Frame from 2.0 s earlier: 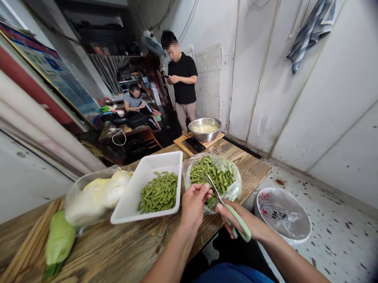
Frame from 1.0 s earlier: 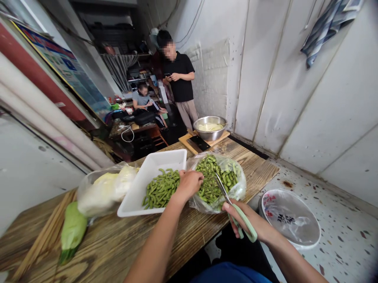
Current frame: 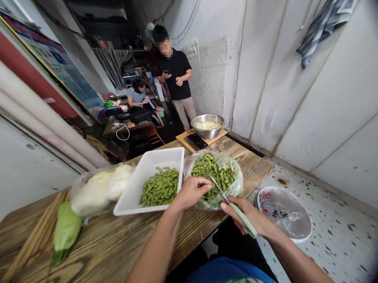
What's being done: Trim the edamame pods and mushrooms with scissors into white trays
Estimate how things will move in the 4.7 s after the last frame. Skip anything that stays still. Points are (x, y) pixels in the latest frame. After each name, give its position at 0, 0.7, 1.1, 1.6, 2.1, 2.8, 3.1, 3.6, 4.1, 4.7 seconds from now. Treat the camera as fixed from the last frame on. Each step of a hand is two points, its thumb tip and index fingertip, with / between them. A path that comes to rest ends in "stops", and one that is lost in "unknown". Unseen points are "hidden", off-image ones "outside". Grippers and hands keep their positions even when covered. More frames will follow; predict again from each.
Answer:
green edamame pod: hidden hidden hidden hidden hidden (210, 180) (211, 188) (210, 190) (209, 182) (212, 190)
left hand: (213, 186)/(215, 188) (210, 175)/(205, 181) (215, 181)/(212, 187) (184, 181)/(186, 178) (201, 186)/(199, 188) (213, 185)/(208, 186) (214, 194)/(209, 194) (214, 195)/(211, 195) (208, 179)/(206, 181) (213, 186)/(211, 192)
right hand: (219, 206)/(229, 214) (221, 198)/(223, 211) (217, 197)/(220, 211) (224, 199)/(223, 211) (221, 201)/(227, 213) (219, 201)/(228, 212) (221, 201)/(227, 212) (220, 204)/(226, 214) (217, 201)/(225, 213) (217, 204)/(224, 215)

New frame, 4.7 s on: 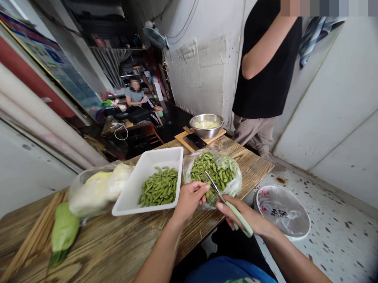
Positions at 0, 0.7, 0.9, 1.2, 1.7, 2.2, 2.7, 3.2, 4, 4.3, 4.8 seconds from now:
left hand: (212, 185)/(210, 192) (173, 176)/(172, 172) (183, 175)/(187, 174) (198, 179)/(200, 183) (195, 179)/(199, 179) (208, 186)/(208, 186) (208, 182)/(201, 182) (210, 185)/(202, 188) (211, 188)/(203, 191) (211, 189)/(202, 192) (172, 184)/(172, 180)
right hand: (216, 204)/(223, 215) (221, 198)/(225, 209) (222, 196)/(225, 208) (219, 199)/(225, 211) (220, 202)/(226, 213) (213, 201)/(220, 215) (215, 202)/(222, 216) (216, 203)/(217, 216) (215, 210)/(222, 217) (212, 210)/(223, 218) (220, 202)/(219, 209)

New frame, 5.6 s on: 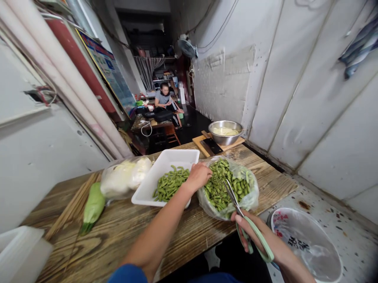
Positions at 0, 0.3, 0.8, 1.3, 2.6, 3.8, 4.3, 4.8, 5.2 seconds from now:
left hand: (210, 174)/(212, 177) (222, 188)/(223, 186) (225, 190)/(223, 188) (227, 192)/(222, 189) (198, 179)/(194, 178) (225, 191)/(225, 191) (225, 187)/(220, 185) (224, 192)/(224, 200) (224, 195)/(223, 206)
right hand: (233, 215)/(233, 225) (228, 214)/(236, 226) (227, 211)/(236, 224) (227, 211)/(235, 224) (233, 208)/(235, 223) (229, 213)/(237, 226) (227, 210)/(236, 224) (227, 214)/(235, 227) (224, 218)/(235, 230)

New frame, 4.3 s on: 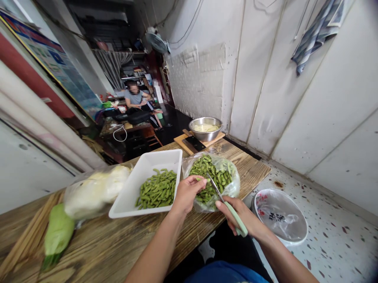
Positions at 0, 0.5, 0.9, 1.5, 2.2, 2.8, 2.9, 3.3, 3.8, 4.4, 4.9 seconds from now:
green edamame pod: (205, 181) (207, 188) (207, 189) hidden hidden hidden hidden hidden hidden hidden hidden
green edamame pod: hidden hidden hidden hidden (203, 179) (206, 188) (205, 186) (204, 182) (204, 181) hidden hidden
left hand: (209, 180)/(204, 180) (209, 185)/(210, 193) (209, 188)/(209, 199) (197, 190)/(202, 192) (207, 181)/(206, 179) (210, 186)/(208, 192) (209, 185)/(208, 188) (208, 180)/(204, 181) (207, 182)/(205, 181) (170, 178)/(171, 175) unknown
right hand: (213, 202)/(223, 212) (213, 205)/(222, 216) (211, 210)/(222, 218) (218, 200)/(219, 211) (214, 204)/(221, 216) (210, 206)/(218, 215) (209, 206)/(219, 214) (214, 203)/(219, 216) stops

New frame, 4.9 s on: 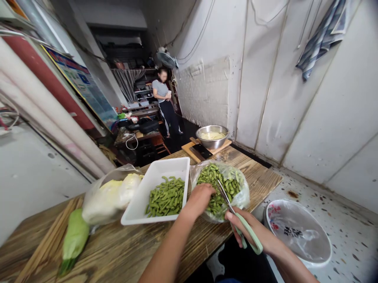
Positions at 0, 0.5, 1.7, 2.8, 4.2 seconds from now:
green edamame pod: hidden (213, 189) (215, 191) (217, 196) hidden

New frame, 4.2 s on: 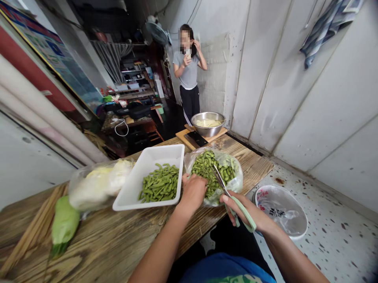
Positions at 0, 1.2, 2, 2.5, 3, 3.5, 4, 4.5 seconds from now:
green edamame pod: hidden (203, 174) (210, 182) hidden hidden hidden hidden hidden
left hand: (205, 187)/(209, 191) (207, 173)/(202, 172) (213, 178)/(206, 179) (184, 175)/(186, 171) (210, 186)/(213, 183) (206, 177)/(208, 173) (211, 179)/(211, 181) (213, 179)/(211, 181)
right hand: (221, 196)/(224, 208) (220, 196)/(220, 209) (216, 196)/(216, 210) (227, 191)/(221, 203) (225, 195)/(227, 206) (219, 199)/(228, 209) (215, 201)/(225, 209) (216, 199)/(225, 208)

